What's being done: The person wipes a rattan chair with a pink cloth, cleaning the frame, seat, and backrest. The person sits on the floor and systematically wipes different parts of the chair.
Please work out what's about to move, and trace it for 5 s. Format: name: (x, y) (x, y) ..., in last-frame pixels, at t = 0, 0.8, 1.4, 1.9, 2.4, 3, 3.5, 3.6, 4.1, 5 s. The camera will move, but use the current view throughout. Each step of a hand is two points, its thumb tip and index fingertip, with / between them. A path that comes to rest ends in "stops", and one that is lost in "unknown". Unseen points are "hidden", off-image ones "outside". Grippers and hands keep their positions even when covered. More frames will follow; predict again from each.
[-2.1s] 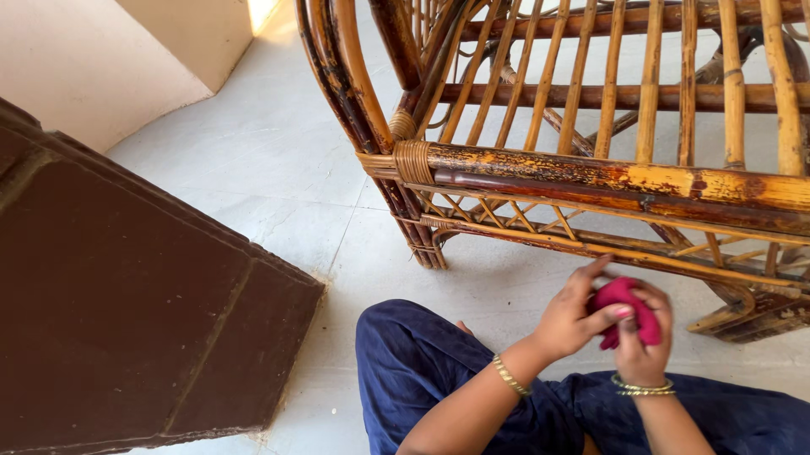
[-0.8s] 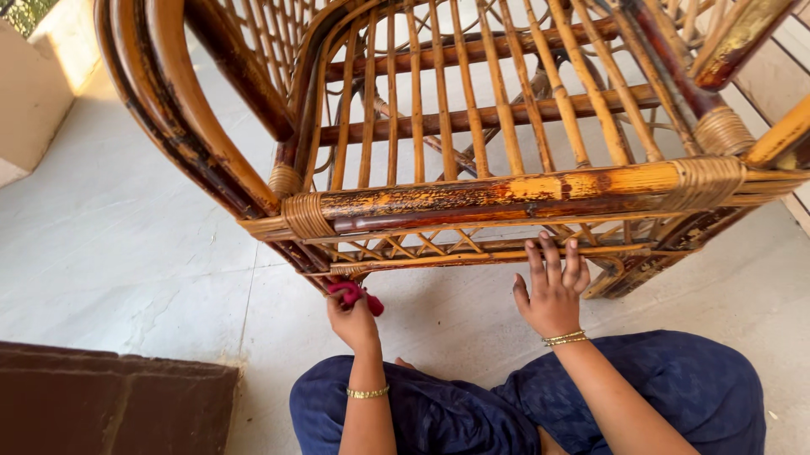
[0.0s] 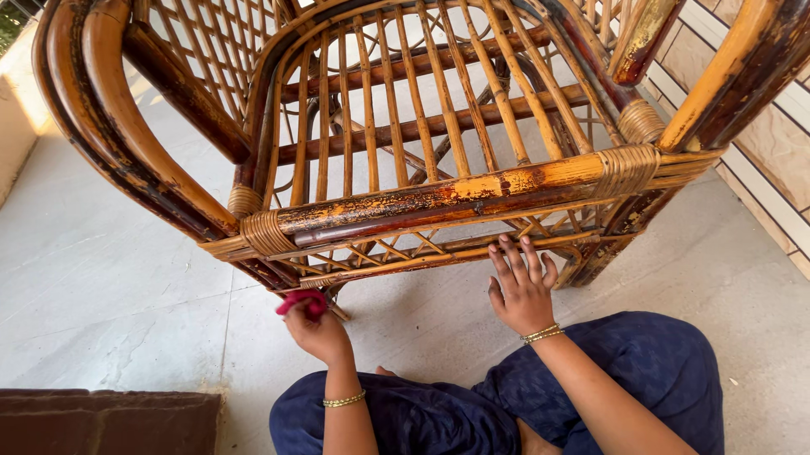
pink cloth: (305, 302) (458, 321) (516, 294) (584, 255) (598, 260) (539, 227) (490, 230) (481, 232) (296, 266) (298, 255)
left hand: (318, 308)/(313, 303) (459, 344)/(464, 334) (512, 303)/(499, 276) (510, 283)/(500, 239) (516, 264)/(497, 245) (518, 302)/(502, 267) (385, 289)/(359, 280) (376, 290)/(339, 282) (359, 290)/(284, 293) (374, 286)/(312, 285)
right hand: (493, 277)/(493, 247) (564, 265)/(636, 241) (524, 295)/(537, 268) (570, 269)/(591, 253) (589, 275)/(609, 264) (500, 267)/(526, 212) (497, 241)/(496, 192) (489, 245)/(486, 197) (311, 284)/(318, 252) (312, 272)/(323, 245)

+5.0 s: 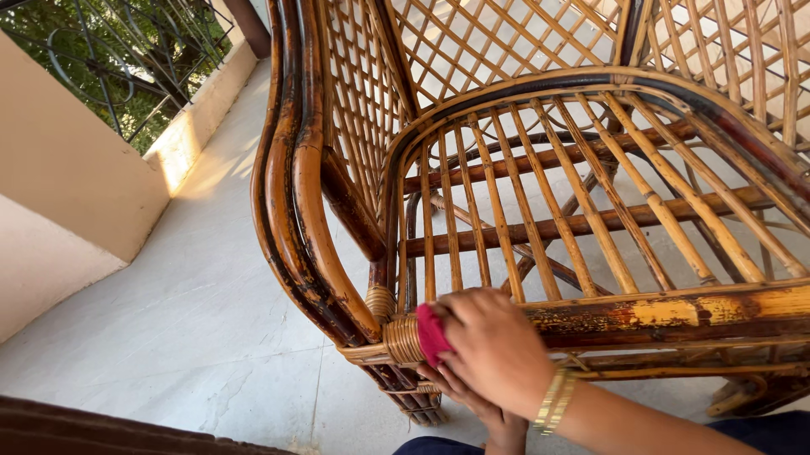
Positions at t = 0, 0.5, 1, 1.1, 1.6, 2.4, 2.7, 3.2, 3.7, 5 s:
pink cloth: (434, 334) (708, 292) (532, 345) (597, 370) outside outside outside outside (453, 303) (444, 261)
left hand: (503, 369)/(442, 364) (490, 362)/(447, 373) (515, 365)/(508, 368) (528, 357)/(523, 354) (627, 239)/(596, 197) (617, 248)/(582, 230) (618, 244)/(586, 235) (552, 291)/(530, 277) (474, 346)/(451, 318) (491, 348)/(461, 328)
right hand: (450, 354)/(460, 325) (702, 316)/(732, 281) (544, 354)/(533, 326) (599, 361)/(583, 336) outside outside outside (809, 293)/outside (460, 311)/(441, 297) (447, 269)/(438, 262)

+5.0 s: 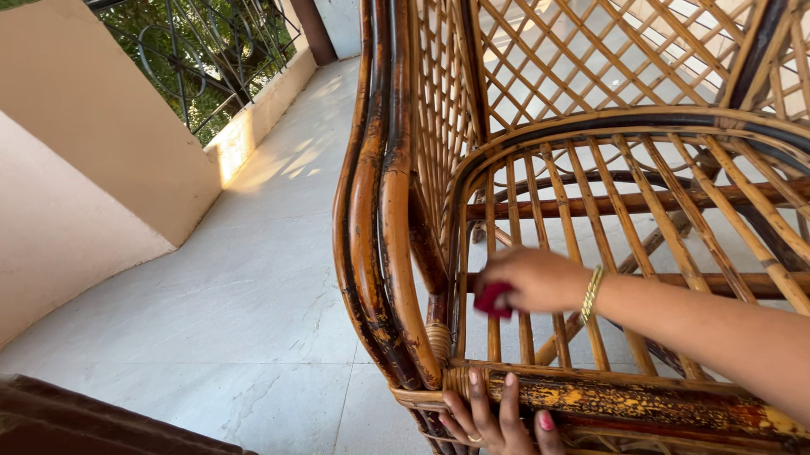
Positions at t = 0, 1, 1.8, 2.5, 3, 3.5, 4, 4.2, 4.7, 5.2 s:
pink cloth: (495, 298) (524, 324) (559, 354) (551, 317) (564, 287) (590, 328) (608, 313) (607, 299) (628, 311) (614, 302)
left hand: (537, 409)/(505, 378) (591, 432)/(522, 403) (587, 429)/(521, 400) (588, 432)/(524, 405) (592, 431)/(526, 403) (591, 429)/(528, 403) (545, 397)/(525, 368) (594, 302)/(571, 276) (593, 279)/(574, 266) (584, 269)/(581, 267)
right hand: (497, 309)/(488, 298) (528, 334)/(512, 324) (568, 353)/(546, 345) (549, 322)/(535, 315) (570, 305)/(549, 294) (585, 336)/(565, 318) (607, 325)/(583, 308) (600, 302)/(582, 278) (614, 323)/(600, 309) (615, 317)/(596, 302)

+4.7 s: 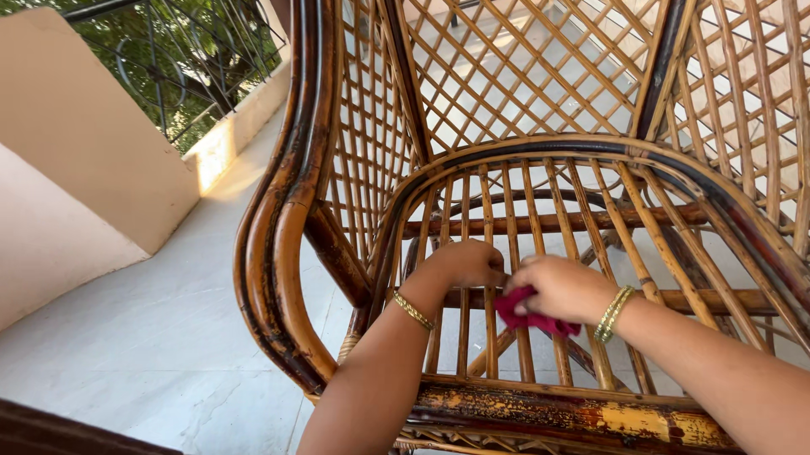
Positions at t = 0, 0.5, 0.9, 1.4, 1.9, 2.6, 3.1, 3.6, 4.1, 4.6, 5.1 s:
pink cloth: (528, 312) (517, 305) (538, 295) (554, 306) (552, 293) (548, 214) (588, 287) (621, 344) (635, 360) (619, 339) (599, 306)
left hand: (508, 285)/(497, 273) (498, 276)/(500, 273) (496, 279)/(504, 271) (496, 275)/(515, 265) (508, 278)/(522, 264) (518, 197)/(538, 191) (568, 310)/(569, 276) (586, 341)/(609, 319) (599, 355)/(606, 340) (586, 342)/(602, 324) (577, 305)/(577, 298)
right hand: (515, 323)/(507, 311) (516, 318)/(504, 305) (534, 310)/(516, 299) (545, 315)/(528, 298) (545, 307)/(531, 290) (543, 210)/(532, 191) (584, 168)/(575, 157) (575, 180)/(571, 176) (571, 196)/(565, 191) (548, 212)/(538, 200) (528, 213)/(516, 191)

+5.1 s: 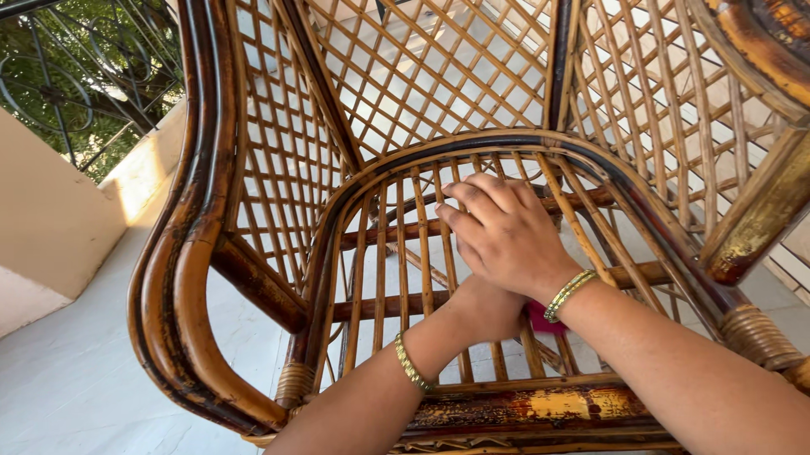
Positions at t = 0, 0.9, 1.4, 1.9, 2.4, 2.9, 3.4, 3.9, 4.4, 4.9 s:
pink cloth: (544, 317) (547, 302) (596, 358) (589, 291) (605, 309) (653, 339) (647, 331) (648, 333) (640, 321) (646, 237)
left hand: (523, 318)/(523, 310) (523, 307)/(523, 303) (553, 355)/(583, 340) (558, 299)/(568, 283) (569, 316)/(590, 303) (619, 335)/(629, 327) (609, 328)/(627, 316) (606, 335)/(622, 328) (599, 326)/(622, 313) (640, 266)/(631, 234)
right hand: (461, 233)/(447, 212) (474, 215)/(470, 197) (599, 291)/(604, 253) (609, 276)/(602, 267) (597, 271)/(607, 263) (606, 239)/(622, 250) (607, 227)/(624, 247) (603, 224)/(618, 240) (608, 235)/(616, 238) (699, 215)/(728, 163)

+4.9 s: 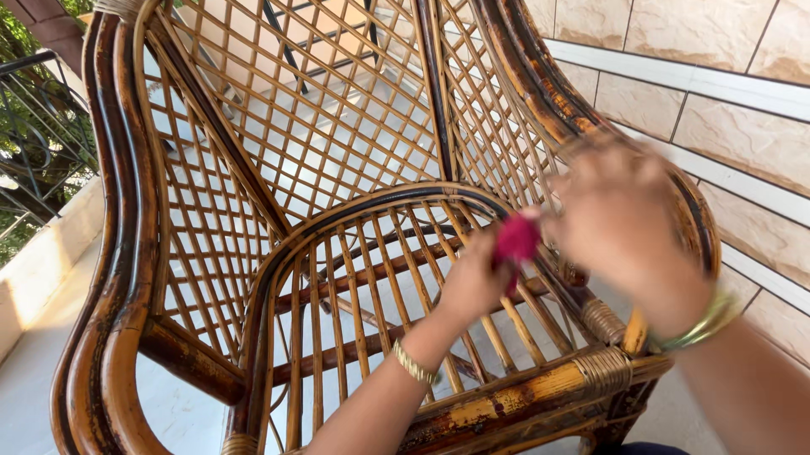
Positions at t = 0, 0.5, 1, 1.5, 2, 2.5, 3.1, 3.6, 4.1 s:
pink cloth: (516, 241) (553, 183) (560, 175) (547, 210) (555, 196) (549, 223) (403, 234) (411, 244) (418, 255)
left hand: (516, 266)/(507, 241) (545, 207)/(542, 174) (551, 206)/(547, 154) (547, 233)/(530, 206) (545, 231)/(534, 187) (565, 256)/(553, 246) (408, 255)/(391, 243) (387, 264)/(384, 253) (413, 283)/(409, 264)
right hand: (537, 219)/(549, 177) (614, 190)/(602, 141) (618, 184)/(603, 135) (625, 183)/(606, 132) (624, 184)/(605, 135) (622, 184)/(608, 139) (504, 225)/(504, 171) (420, 249)/(408, 236) (430, 258)/(422, 255)

